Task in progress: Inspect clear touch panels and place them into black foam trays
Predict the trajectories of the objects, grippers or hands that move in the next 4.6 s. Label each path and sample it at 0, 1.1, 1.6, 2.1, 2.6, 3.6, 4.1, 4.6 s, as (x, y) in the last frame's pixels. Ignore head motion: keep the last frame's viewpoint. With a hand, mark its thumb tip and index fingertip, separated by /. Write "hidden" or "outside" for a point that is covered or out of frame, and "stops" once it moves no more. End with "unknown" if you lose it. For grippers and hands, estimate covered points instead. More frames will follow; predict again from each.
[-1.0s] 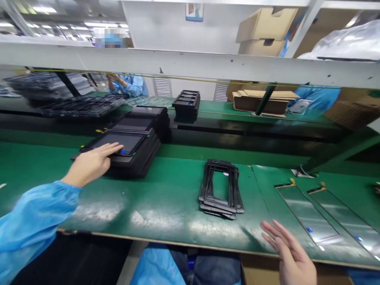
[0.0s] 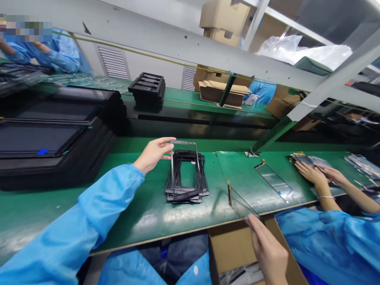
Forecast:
clear touch panel with black border: (245, 209) (185, 238) (179, 237) (179, 234) (175, 246) (175, 246) (168, 237) (169, 236)
black plastic bezel frame: (185, 168) (181, 235) (183, 240) (184, 238) (178, 251) (176, 252) (171, 242) (170, 242)
left hand: (176, 146)/(175, 140) (164, 210)/(168, 194) (163, 211)/(165, 194) (163, 210)/(165, 193) (163, 220)/(166, 204) (164, 230)/(171, 212) (152, 215)/(153, 208) (150, 213)/(147, 207)
right hand: (254, 227)/(247, 217) (197, 230)/(208, 207) (194, 231)/(204, 210) (192, 232)/(203, 210) (205, 213)/(203, 199) (179, 218)/(178, 216) (208, 216)/(202, 230) (213, 215)/(202, 225)

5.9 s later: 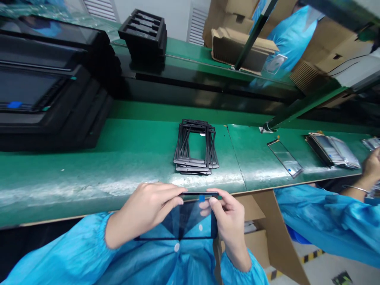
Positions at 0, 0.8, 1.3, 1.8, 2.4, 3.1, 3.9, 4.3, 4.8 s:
clear touch panel with black border: (180, 217) (177, 217) (180, 224) (186, 223) (186, 204) (184, 215) (15, 38) (30, 52) (22, 48)
black plastic bezel frame: (180, 217) (177, 217) (180, 224) (186, 223) (186, 204) (184, 215) (15, 38) (30, 52) (22, 48)
left hand: (182, 199)/(192, 192) (169, 189)/(178, 184) (170, 197)/(176, 198) (175, 212)/(188, 195) (159, 182)/(162, 172) (179, 192)/(191, 182) outside/(3, 18) (55, 34)/(66, 51) (182, 118)/(180, 116)
right hand: (208, 194)/(204, 190) (208, 181)/(199, 193) (201, 192)/(192, 202) (185, 196)/(181, 205) (225, 191)/(222, 186) (219, 193)/(217, 190) (218, 185)/(218, 175) (234, 188)/(232, 179) (236, 180)/(240, 170)

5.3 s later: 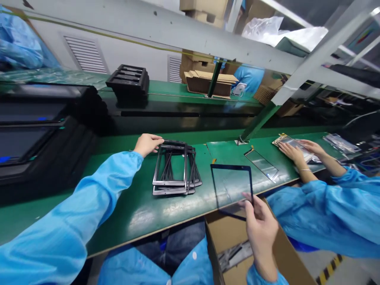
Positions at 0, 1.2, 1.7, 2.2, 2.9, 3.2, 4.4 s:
clear touch panel with black border: hidden (195, 195) (185, 237) (184, 230) (168, 228) (168, 228) (160, 240)
black plastic bezel frame: (172, 164) (143, 210) (167, 228) (164, 231) (175, 230) (178, 230) (168, 242)
left hand: (163, 141)/(162, 141) (124, 189)/(122, 174) (156, 209)/(160, 196) (155, 211)/(160, 197) (154, 207)/(157, 193) (154, 208)/(158, 192) (151, 218)/(156, 203)

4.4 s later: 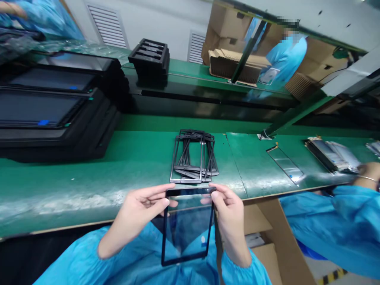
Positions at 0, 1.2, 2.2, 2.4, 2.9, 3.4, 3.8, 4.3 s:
clear touch panel with black border: (188, 225) (183, 211) (180, 220) (175, 223) (182, 221) (186, 228) (184, 204) (184, 222)
black plastic bezel frame: (188, 225) (183, 211) (180, 220) (175, 223) (182, 221) (186, 228) (184, 204) (184, 222)
left hand: (172, 199)/(175, 185) (165, 188)/(162, 180) (182, 198)/(191, 196) (186, 202)/(197, 194) (176, 192)/(178, 182) (182, 214)/(190, 190) (163, 188)/(160, 176) (181, 201)/(189, 195)
right hand: (210, 189)/(208, 185) (223, 189)/(216, 197) (210, 201)/(207, 195) (202, 202)/(198, 190) (212, 186)/(204, 195) (194, 195)/(191, 196) (224, 192)/(217, 186) (213, 202)/(210, 197)

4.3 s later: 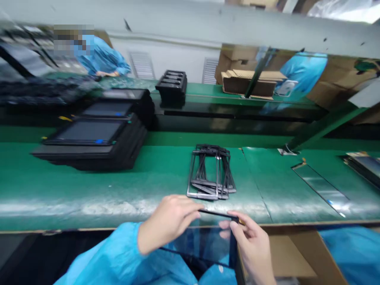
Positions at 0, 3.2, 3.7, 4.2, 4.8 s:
clear touch panel with black border: (201, 237) (114, 98) hidden hidden hidden
black plastic bezel frame: (201, 237) (114, 98) hidden hidden hidden
black foam tray: hidden hidden (70, 108) (96, 114) (96, 114)
clear touch panel with black border: (321, 188) (321, 188) (321, 188) (321, 188) (321, 221)

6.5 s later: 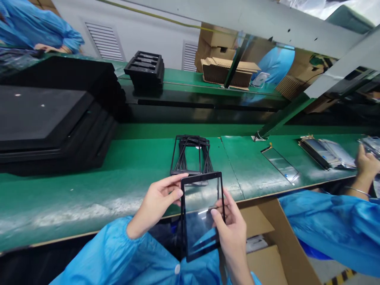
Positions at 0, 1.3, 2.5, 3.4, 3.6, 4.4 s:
clear touch panel with black border: (204, 216) (212, 218) (203, 202) (197, 201) (191, 205) (208, 208)
black plastic bezel frame: (202, 215) (196, 228) (191, 211) (191, 220) (183, 223) (192, 220)
left hand: (186, 190)/(187, 175) (185, 204)/(186, 189) (175, 195)/(166, 179) (189, 198)/(196, 197) (196, 205)/(207, 196) (185, 199)/(188, 183)
right hand: (214, 207)/(222, 189) (221, 190)/(218, 195) (228, 193)/(222, 202) (221, 201)/(216, 197) (210, 204)/(202, 194) (220, 195)/(207, 204)

